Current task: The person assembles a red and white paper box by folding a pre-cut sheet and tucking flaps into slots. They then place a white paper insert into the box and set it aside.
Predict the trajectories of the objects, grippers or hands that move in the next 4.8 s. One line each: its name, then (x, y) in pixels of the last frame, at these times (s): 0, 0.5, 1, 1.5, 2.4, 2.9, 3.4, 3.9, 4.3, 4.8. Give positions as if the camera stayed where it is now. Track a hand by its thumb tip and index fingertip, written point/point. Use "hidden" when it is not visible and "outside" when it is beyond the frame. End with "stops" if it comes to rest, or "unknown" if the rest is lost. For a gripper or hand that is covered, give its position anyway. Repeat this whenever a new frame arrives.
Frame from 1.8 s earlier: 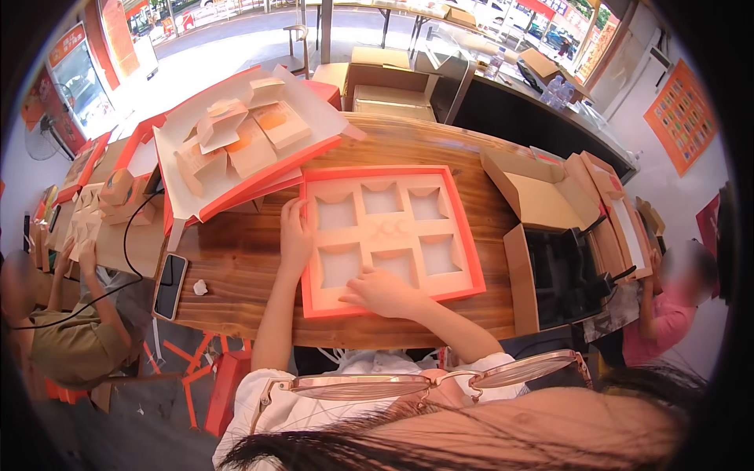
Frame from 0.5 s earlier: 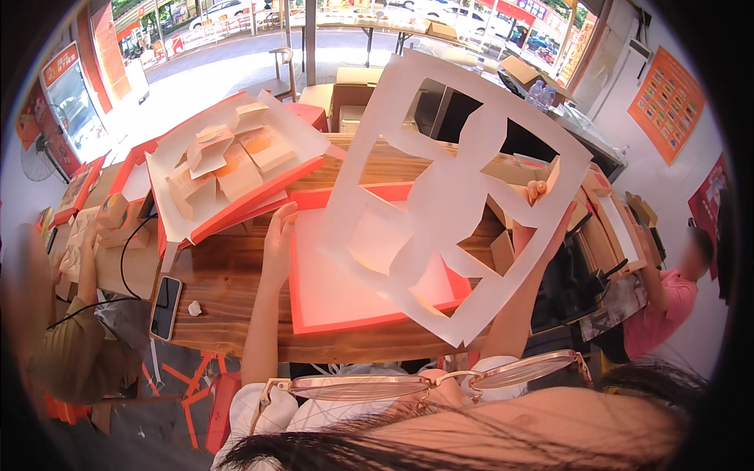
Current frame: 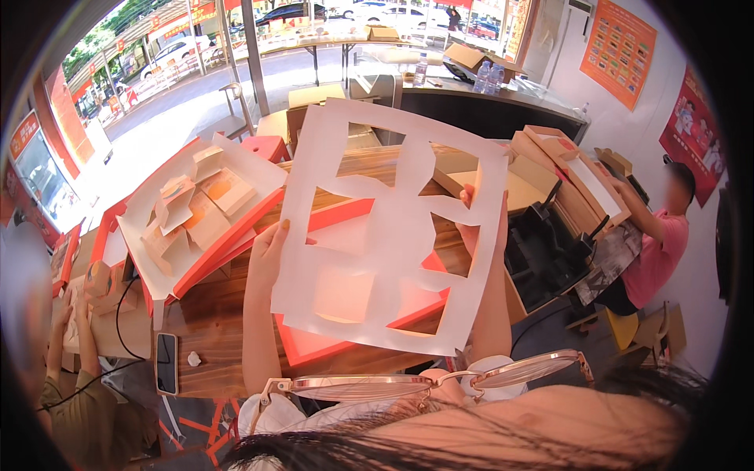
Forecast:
white paper insert with six cutouts: (395, 226) (361, 215) (369, 210) (331, 162) (360, 163) (391, 188) (383, 229) (385, 234) (385, 237) (382, 251)
left hand: (286, 220)/(303, 230) (249, 220)/(269, 227) (261, 217)/(278, 215) (238, 218)/(253, 208) (284, 225)/(298, 211) (281, 223)/(296, 217) (275, 228)/(280, 224) (277, 222)/(289, 222) (282, 224)/(297, 224) (283, 239)/(290, 234)
right hand: (505, 191)/(471, 191) (465, 208)/(447, 218) (488, 203)/(455, 204) (414, 243)/(393, 238) (438, 232)/(423, 223) (497, 231)/(482, 232) (505, 245)/(492, 247) (505, 247)/(491, 248) (494, 254)/(477, 253) (488, 251)/(474, 256)

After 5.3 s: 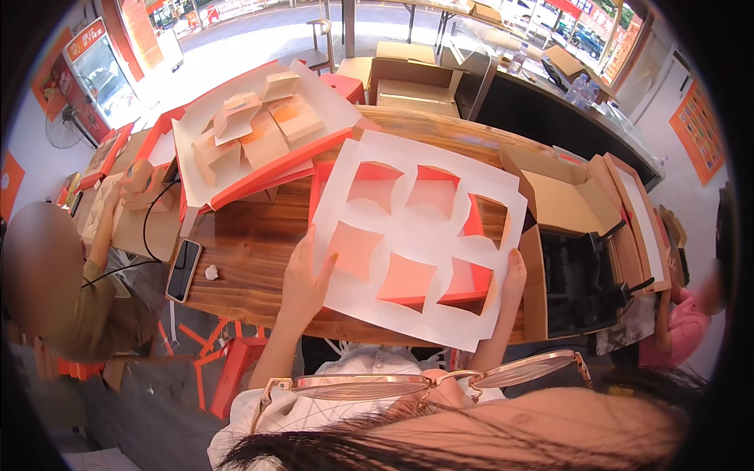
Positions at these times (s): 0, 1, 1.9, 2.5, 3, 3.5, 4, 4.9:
white paper insert with six cutouts: (421, 235) (416, 240) (415, 242) (415, 243) (412, 241) (410, 245) (402, 238) (403, 238)
left hand: (334, 257)/(314, 228) (344, 269)/(344, 256) (360, 263)/(354, 252) (387, 302)/(387, 279) (418, 288)/(411, 269) (411, 293)/(408, 282) (435, 302)/(439, 283) (470, 287)/(454, 269)
right hand: (515, 249)/(504, 252) (514, 250)/(502, 250) (510, 249)/(500, 249) (511, 249)/(501, 251) (510, 249)/(500, 251) (509, 249)/(498, 252) (499, 245)/(489, 247) (498, 245)/(487, 247)

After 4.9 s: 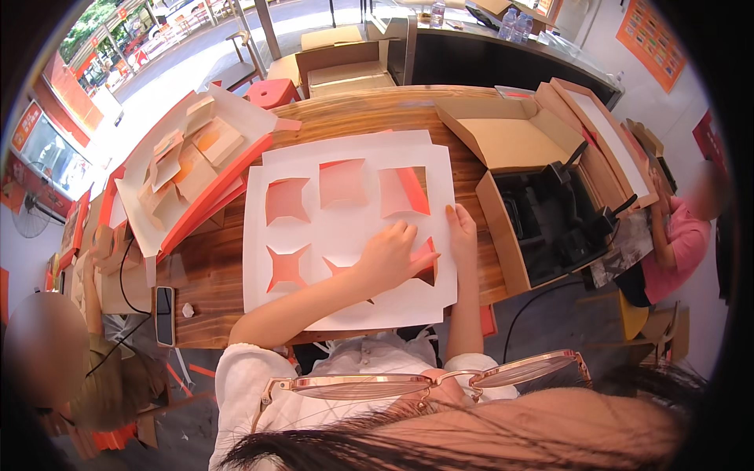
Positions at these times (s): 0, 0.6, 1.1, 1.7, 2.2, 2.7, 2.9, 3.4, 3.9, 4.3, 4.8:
left hand: (429, 258)/(409, 243) (418, 258)/(408, 241) (393, 215)/(379, 201) (389, 215)/(384, 205) (398, 197)/(381, 174) (412, 194)/(399, 176) (408, 194)/(399, 182) (408, 196)/(400, 189) (307, 171)/(289, 144) (272, 231)/(242, 206) (277, 227)/(268, 212)

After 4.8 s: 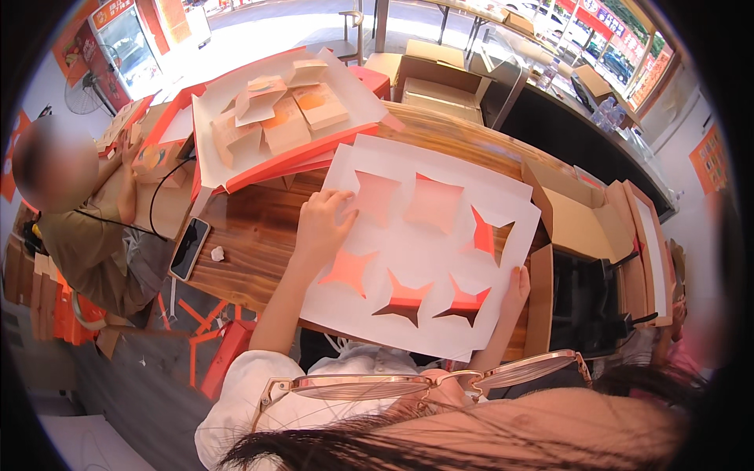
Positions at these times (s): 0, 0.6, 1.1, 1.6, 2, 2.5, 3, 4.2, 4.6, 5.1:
left hand: (354, 215)/(350, 197) (357, 218)/(355, 204) (361, 213)/(361, 201) (359, 209)/(360, 205) (378, 191)/(364, 165) (378, 210)/(372, 197) (377, 211)/(374, 205) (414, 225)/(413, 213) (420, 226)/(417, 199) (431, 216)/(423, 196)

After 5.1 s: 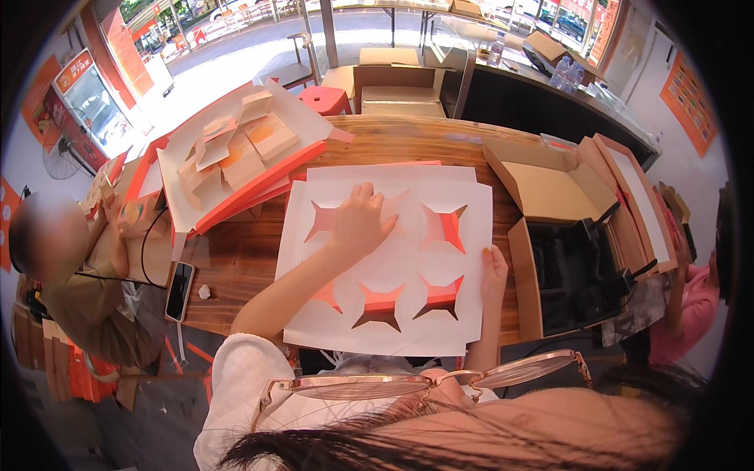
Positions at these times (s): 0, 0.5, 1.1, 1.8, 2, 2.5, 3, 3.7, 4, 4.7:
white paper insert with six cutouts: (383, 257) (388, 257) (386, 258) (393, 247) (398, 247) (366, 213) (209, 129) (220, 144) (224, 147) (224, 149)
left hand: (392, 217)/(380, 200) (391, 221)/(384, 205) (400, 229)/(385, 207) (285, 235)/(276, 217) (297, 249)/(289, 235) (261, 241)/(269, 230) (199, 176)/(199, 163) (251, 157)/(263, 151) (256, 159)/(276, 159) (290, 237)/(283, 232)
right hand: (486, 249)/(477, 246) (483, 251)/(474, 248) (483, 250)/(474, 248) (499, 247)/(490, 248) (506, 246)/(495, 246) (514, 235)/(491, 230) (517, 242)/(489, 232) (512, 244)/(484, 236) (507, 244)/(482, 238) (463, 249)/(474, 246)

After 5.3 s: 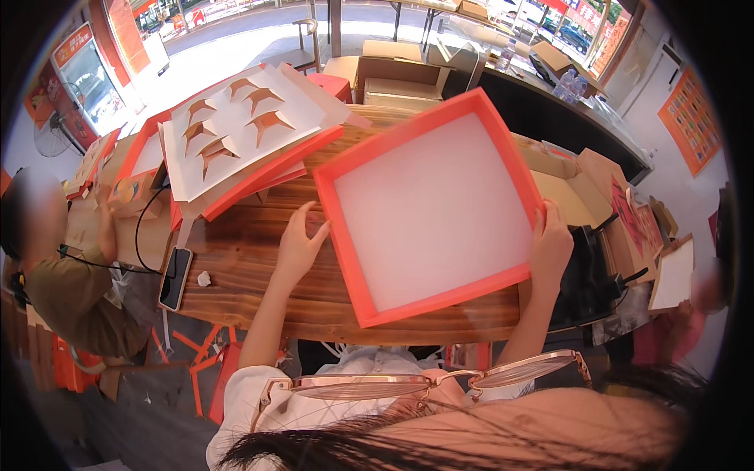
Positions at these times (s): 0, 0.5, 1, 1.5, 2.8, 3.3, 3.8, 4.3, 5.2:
red and white paper box tray: (430, 212) (453, 155) (426, 155) (408, 149) (415, 154) (411, 152) (410, 150) (403, 147) (338, 77)
left hand: (328, 224)/(313, 204) (339, 199)/(313, 161) (336, 205)/(333, 186) (328, 202)/(323, 183) (337, 212)/(326, 185) (340, 215)/(327, 186) (339, 216)/(331, 188) (340, 211)/(330, 187) (285, 138)/(283, 133)
right hand: (540, 211)/(544, 203) (554, 130)/(558, 113) (490, 161)/(498, 143) (389, 227)/(394, 213) (376, 231)/(397, 217) (375, 230)/(389, 214) (374, 226)/(391, 211) (386, 237)/(392, 225) (428, 203)/(466, 188)

